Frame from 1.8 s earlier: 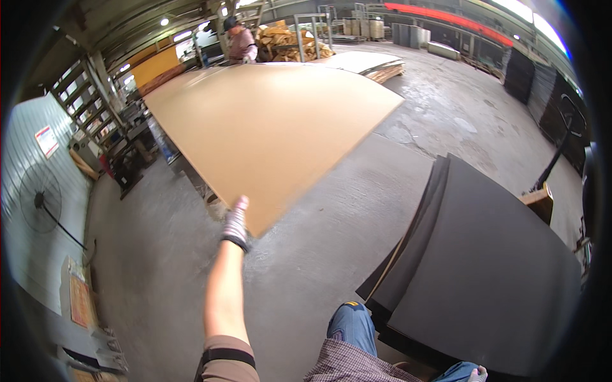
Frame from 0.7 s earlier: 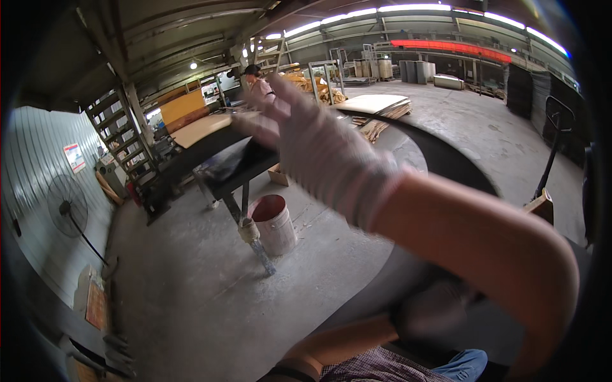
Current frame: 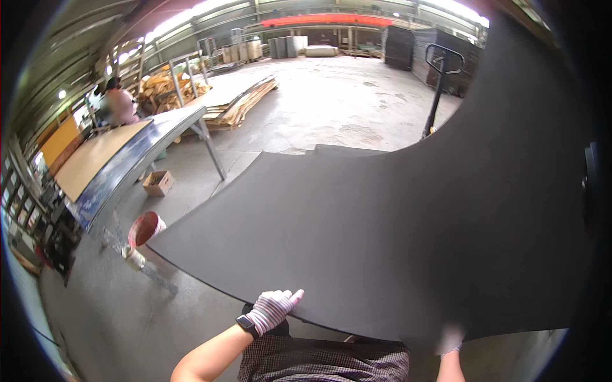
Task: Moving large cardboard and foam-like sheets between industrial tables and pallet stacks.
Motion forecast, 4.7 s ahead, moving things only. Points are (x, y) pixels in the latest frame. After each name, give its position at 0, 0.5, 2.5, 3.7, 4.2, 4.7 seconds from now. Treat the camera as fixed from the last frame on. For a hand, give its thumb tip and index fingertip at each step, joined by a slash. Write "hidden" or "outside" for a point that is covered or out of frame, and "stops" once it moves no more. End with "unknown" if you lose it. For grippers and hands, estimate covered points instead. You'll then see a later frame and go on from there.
large tan and black foam sheet: (392, 234) (377, 230) (253, 227) (253, 227) (253, 227) hidden
large tan and black foam sheet: (94, 158) (94, 158) (174, 230) (395, 168) (381, 236) (397, 243)
left hand: (290, 303)/(300, 293) (324, 314)/(329, 310) (231, 345)/(226, 344) (347, 316)/(364, 306) (329, 323)/(338, 316) (252, 306)/(254, 300)
right hand: (458, 324)/(454, 324) (431, 316)/(436, 311) (261, 305)/(259, 292) (491, 254)/(486, 253) (426, 330)/(430, 326) (446, 328)/(450, 322)

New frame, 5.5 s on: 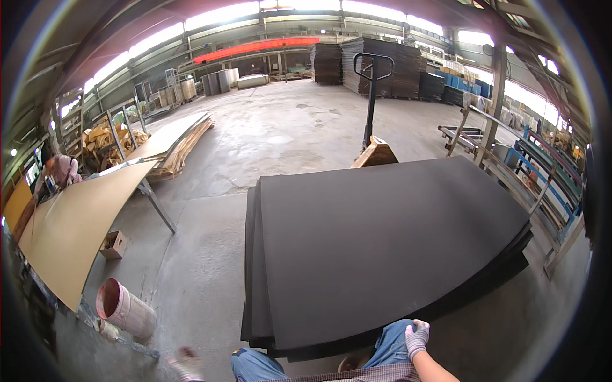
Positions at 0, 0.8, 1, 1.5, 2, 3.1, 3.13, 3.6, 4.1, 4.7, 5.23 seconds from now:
large tan and black foam sheet: (75, 229) (117, 281) (108, 294) (129, 237) (337, 133) (375, 268) (372, 267) (385, 244) (379, 239) stops
large tan and black foam sheet: hidden hidden hidden hidden (70, 230) (70, 230) (70, 230) (70, 230) (70, 230) (98, 260) (114, 290)
left hand: (168, 356)/(180, 346) outside outside (229, 354)/(216, 331) (325, 353)/(339, 332) (236, 368)/(243, 360) (215, 367)/(220, 359) (281, 327)/(287, 316) (171, 354)/(181, 349) (135, 335)/(138, 335) (146, 375)/(156, 381)
right hand: (408, 328)/(415, 322) (410, 316)/(411, 314) (393, 296)/(393, 295) unknown

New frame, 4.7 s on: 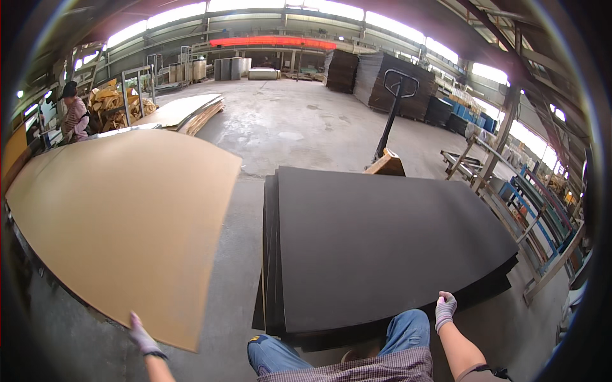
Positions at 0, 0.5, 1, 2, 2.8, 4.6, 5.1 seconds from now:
large tan and black foam sheet: (129, 220) (144, 262) (206, 195) (424, 255) (416, 247) (454, 240) (454, 240)
large tan and black foam sheet: hidden hidden (47, 175) (47, 175) (47, 175) (157, 252) (341, 75)
left hand: (132, 315)/(134, 316) (140, 363)/(148, 370) (208, 281)/(203, 278) (330, 337)/(333, 335) (303, 325)/(307, 321) (128, 336)/(121, 322) (378, 319)/(393, 285)
right hand: (441, 297)/(441, 293) (423, 269)/(421, 265) (289, 281)/(259, 231) (423, 323)/(424, 321) (411, 318)/(416, 311) (312, 277)/(296, 247) (417, 12)/outside

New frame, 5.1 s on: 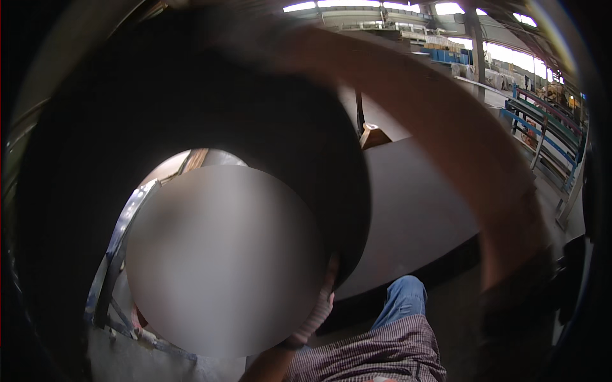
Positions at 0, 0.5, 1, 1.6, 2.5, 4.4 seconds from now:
large tan and black foam sheet: (229, 105) (381, 228) (353, 233) (372, 223) (381, 218) (381, 218)
large tan and black foam sheet: hidden (86, 241) (86, 241) (86, 241) (134, 247) (364, 237)
left hand: (333, 292)/(334, 258) (334, 323)/(340, 318) (365, 318)/(366, 315) (309, 311)/(313, 303) (126, 325)/(137, 322) (293, 333)/(297, 325)
right hand: (210, 49)/(199, 33) (465, 288)/(465, 286) (426, 285)/(430, 276) (446, 259)/(450, 255) (437, 274)/(437, 273) (450, 301)/(451, 297)

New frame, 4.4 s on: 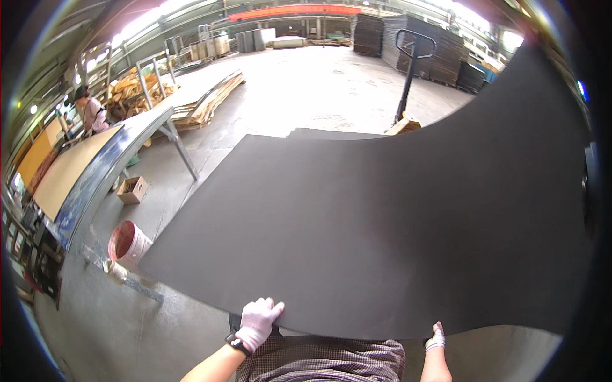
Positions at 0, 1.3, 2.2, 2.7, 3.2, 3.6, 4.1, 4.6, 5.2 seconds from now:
large tan and black foam sheet: (382, 234) (409, 212) (394, 206) (394, 206) (394, 206) (394, 206) (394, 206) (394, 206) hidden
large tan and black foam sheet: (69, 170) (69, 170) (134, 186) (145, 230) (144, 163) (316, 27) (413, 231) (413, 235) (405, 211)
left hand: (275, 314)/(282, 307) (320, 293)/(325, 287) (130, 261)/(140, 259) (191, 343)/(195, 346) (225, 264)/(214, 239) (343, 302)/(361, 279) (284, 318)/(297, 311) (290, 326)/(301, 321) (284, 290)/(292, 273)
right hand: (433, 325)/(435, 321) (406, 304)/(420, 293) (418, 303)/(420, 298) (419, 285)/(420, 283) (115, 252)/(81, 226) (476, 75)/(473, 63) (435, 321)/(439, 318) (414, 332)/(419, 325) (454, 280)/(462, 279)

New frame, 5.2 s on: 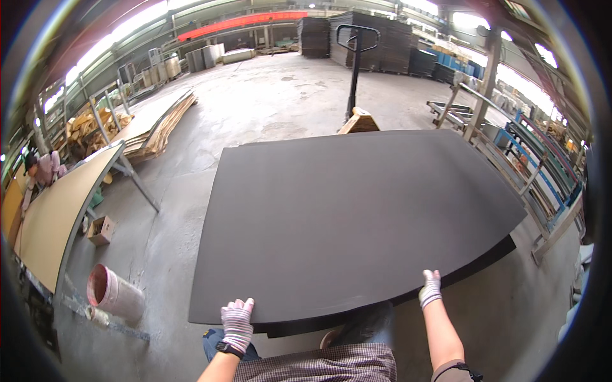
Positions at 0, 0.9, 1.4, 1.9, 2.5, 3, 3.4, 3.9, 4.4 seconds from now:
large tan and black foam sheet: (349, 220) (329, 224) (329, 224) (329, 224) (329, 224) (329, 224) hidden hidden hidden
large tan and black foam sheet: (55, 220) (87, 230) (118, 267) (111, 213) (310, 139) (342, 241) (340, 242) (359, 218) (341, 215)
left hand: (245, 319)/(248, 302) (82, 312)/(86, 307) outside (131, 308)/(119, 287) (288, 332)/(299, 316) (238, 334)/(246, 328) (201, 340)/(205, 331) (283, 321)/(281, 306) (128, 347)/(139, 346)
right hand: (423, 273)/(432, 269) (401, 308)/(404, 303) (381, 285)/(383, 276) (61, 316)/(33, 288) (440, 211)/(438, 205) (431, 305)/(437, 300) (431, 309)/(436, 303) (409, 276)/(418, 264) (405, 284)/(413, 272)

